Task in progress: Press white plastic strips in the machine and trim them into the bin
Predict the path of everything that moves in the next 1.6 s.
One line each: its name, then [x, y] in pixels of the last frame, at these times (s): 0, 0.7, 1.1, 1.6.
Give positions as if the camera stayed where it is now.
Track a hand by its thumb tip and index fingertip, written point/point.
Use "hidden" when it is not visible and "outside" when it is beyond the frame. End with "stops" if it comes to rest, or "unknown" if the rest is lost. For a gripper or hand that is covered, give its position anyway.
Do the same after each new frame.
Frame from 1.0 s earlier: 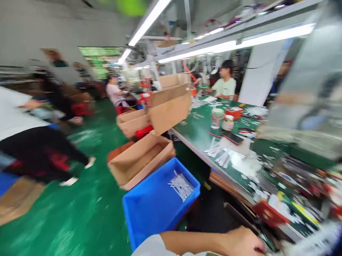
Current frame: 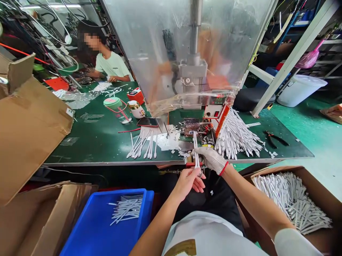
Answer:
left hand: [201, 166]/[205, 179] [202, 164]/[206, 178] [203, 161]/[208, 171] [201, 161]/[208, 173]
right hand: [194, 149]/[194, 152] [194, 148]/[193, 153] [195, 138]/[192, 141] [193, 136]/[193, 140]

